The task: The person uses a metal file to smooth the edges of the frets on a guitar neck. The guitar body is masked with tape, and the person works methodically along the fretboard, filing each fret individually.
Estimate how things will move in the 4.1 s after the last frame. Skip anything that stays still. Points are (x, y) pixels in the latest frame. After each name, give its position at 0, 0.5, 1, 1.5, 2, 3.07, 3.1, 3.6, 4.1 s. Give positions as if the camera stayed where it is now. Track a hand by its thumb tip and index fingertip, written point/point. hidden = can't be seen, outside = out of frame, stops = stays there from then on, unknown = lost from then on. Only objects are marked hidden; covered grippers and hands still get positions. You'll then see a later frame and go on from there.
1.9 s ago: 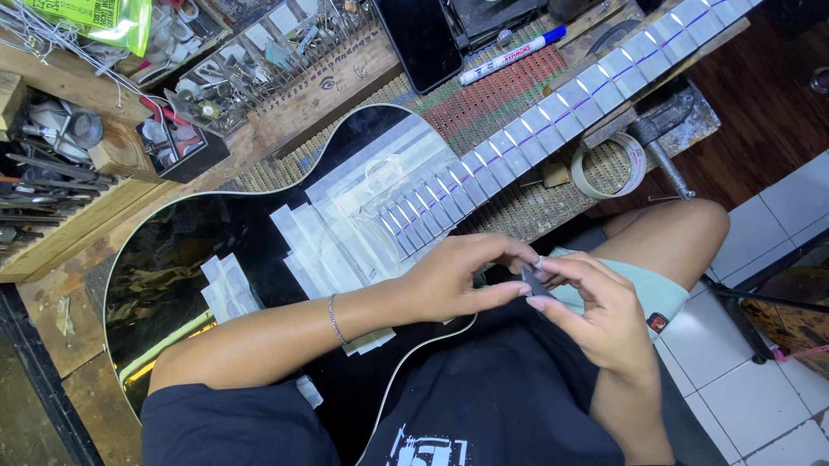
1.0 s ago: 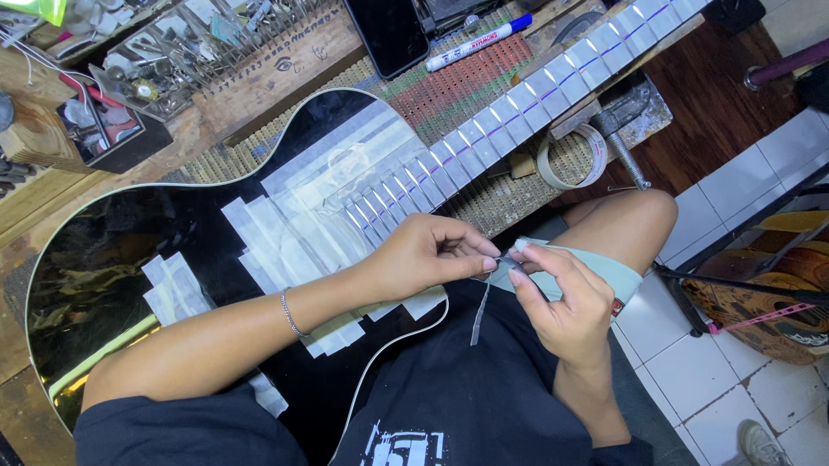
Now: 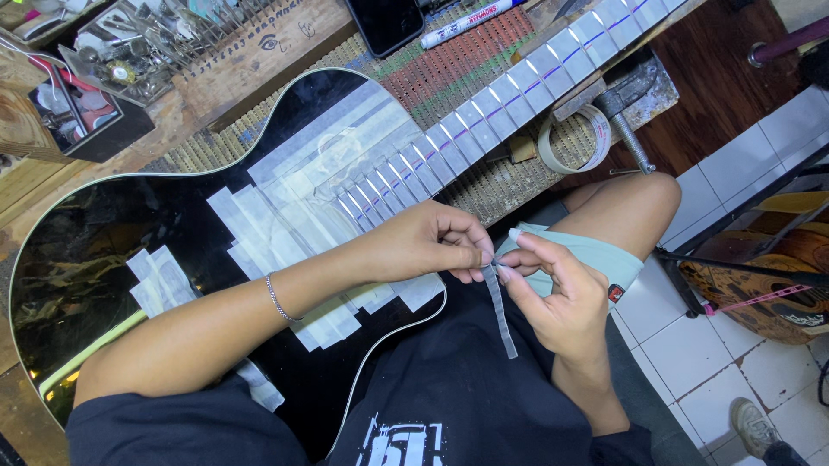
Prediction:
folded gray sandpaper strip: (495, 282) (503, 275) (519, 259) (520, 253) (564, 227) stops
left hand: (488, 263)/(495, 260) (496, 272)/(501, 254) (496, 252)/(500, 243) (490, 251)/(493, 241) (491, 250)/(493, 234) stops
right hand: (503, 267)/(517, 236) (499, 268)/(512, 268) (500, 260)/(516, 238) (501, 256)/(514, 231) (524, 241)/(509, 221) (508, 248)/(508, 231) (505, 249)/(507, 231) (506, 247)/(500, 234) (528, 241)/(507, 234)

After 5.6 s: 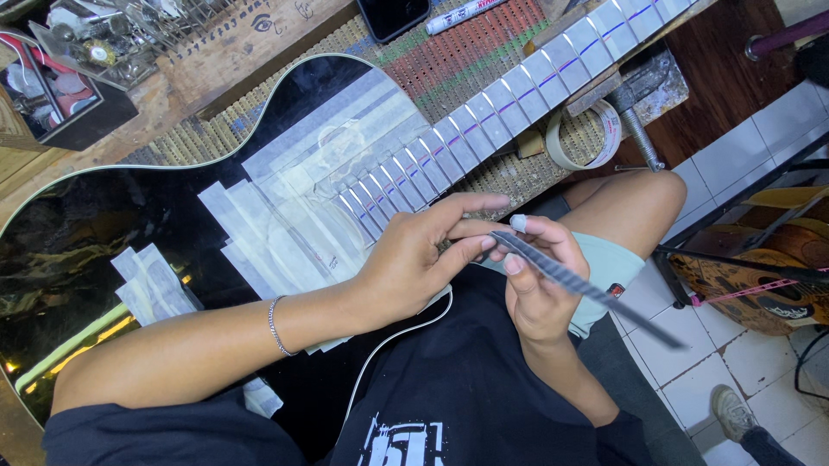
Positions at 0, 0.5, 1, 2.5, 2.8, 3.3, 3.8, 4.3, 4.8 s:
folded gray sandpaper strip: (574, 282) (568, 304) (573, 328) (464, 234) (496, 202) (471, 211) (440, 193) (465, 203) (439, 178)
left hand: (485, 237)/(507, 196) (506, 263)/(511, 263) (507, 280)/(512, 277) (365, 121)/(369, 133) (362, 117)/(364, 128) (363, 117)/(367, 126) (365, 117)/(372, 126) stops
right hand: (506, 257)/(522, 225) (509, 270)/(530, 259) (506, 292)/(534, 277) (460, 176)/(469, 162) (454, 172)/(461, 154) (449, 161)/(456, 156) (433, 148)/(435, 130) (456, 157)/(450, 145) (435, 129)/(434, 124)

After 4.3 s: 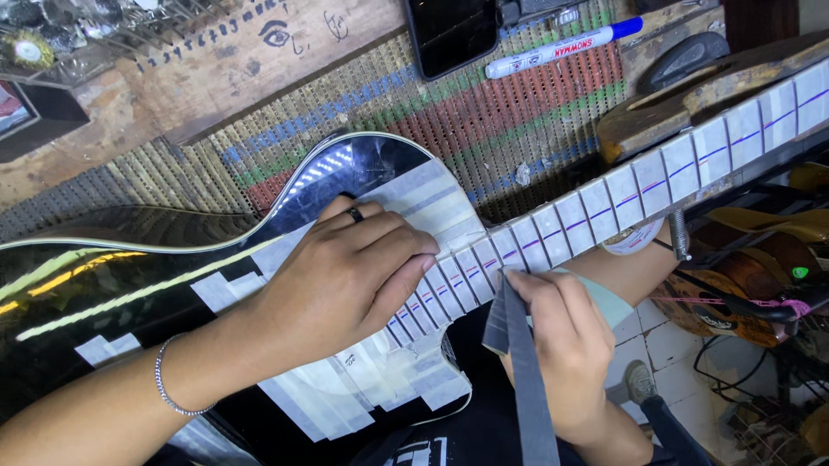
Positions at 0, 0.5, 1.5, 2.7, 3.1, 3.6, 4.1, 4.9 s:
folded gray sandpaper strip: (522, 362) (494, 317) (496, 344) (538, 354) (545, 367) (495, 307) (541, 358) (493, 310)
left hand: (428, 260)/(432, 254) (431, 259)/(434, 253) (436, 258)/(437, 251) (427, 248)/(434, 237) (424, 249)/(431, 243) (424, 242)/(433, 238) stops
right hand: (515, 293)/(509, 275) (496, 255)/(494, 241) (504, 267)/(501, 256) (517, 258)/(522, 255) (532, 282)/(530, 271) (524, 239)/(511, 228) (543, 298)/(533, 269) (529, 240)/(516, 236)

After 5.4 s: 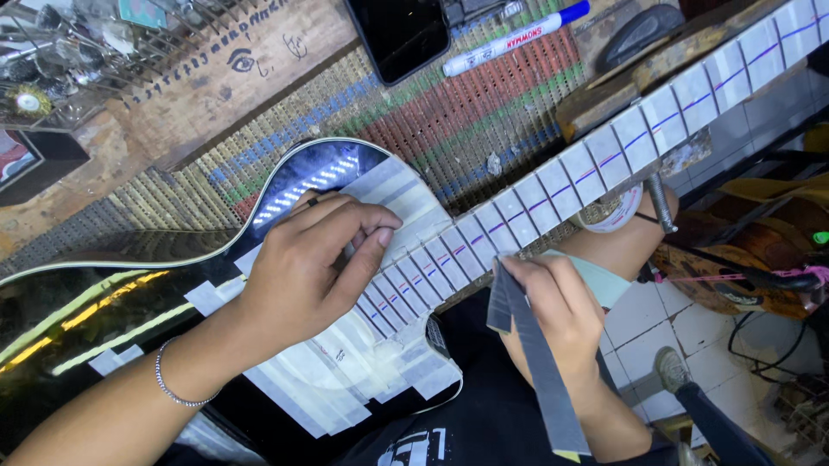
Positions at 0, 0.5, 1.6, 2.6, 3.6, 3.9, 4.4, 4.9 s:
folded gray sandpaper strip: (531, 347) (600, 349) (608, 346) (544, 445) (527, 412) (521, 408) (497, 372) (555, 384)
left hand: (385, 234)/(393, 229) (386, 231)/(396, 224) (397, 243)/(405, 240) (472, 448)/(480, 422) (507, 436)/(535, 398) (504, 417)/(527, 389) (495, 401)/(522, 367) (486, 373)/(512, 340)
right hand: (503, 274)/(504, 261) (519, 276)/(523, 265) (514, 310)/(514, 307) (486, 445)/(483, 426) (507, 414)/(533, 396) (506, 402)/(525, 391) (498, 365)/(507, 363) (465, 372)/(485, 327)

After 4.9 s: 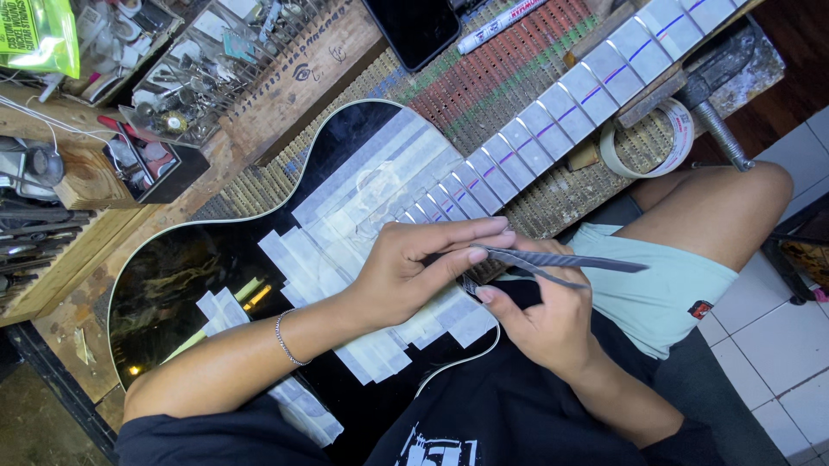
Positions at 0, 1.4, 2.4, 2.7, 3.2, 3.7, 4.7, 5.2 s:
folded gray sandpaper strip: (554, 261) (598, 281) (629, 175) (624, 159) (593, 94) (608, 98) (635, 143) (613, 120)
left hand: (483, 255)/(504, 221) (481, 251)/(474, 259) (439, 208)/(453, 197) (434, 201)/(445, 188) (428, 198)/(444, 182) (431, 198)/(446, 178) stops
right hand: (480, 284)/(499, 244) (497, 246)/(504, 246) (538, 171)/(547, 167) (526, 165)/(533, 176) (498, 133)/(530, 172) (505, 138)/(533, 170) (529, 164)/(557, 192) (512, 147)/(528, 160)

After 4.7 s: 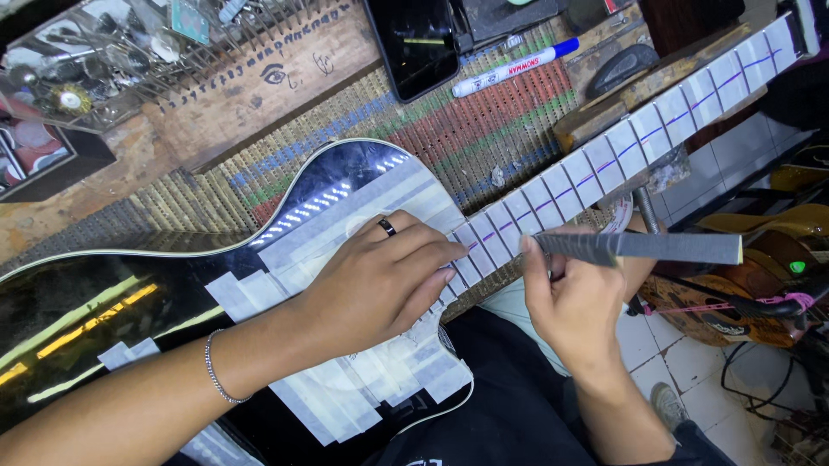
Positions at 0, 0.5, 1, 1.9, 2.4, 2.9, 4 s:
folded gray sandpaper strip: (628, 246) (611, 219) (596, 180) (613, 228) (621, 254) (630, 266) (588, 164)
right hand: (529, 240)/(548, 269) (514, 221)/(521, 231) (504, 199)/(538, 252) (517, 226)/(530, 237) (524, 242)/(540, 242) (532, 250)/(541, 257) (502, 201)/(533, 239)

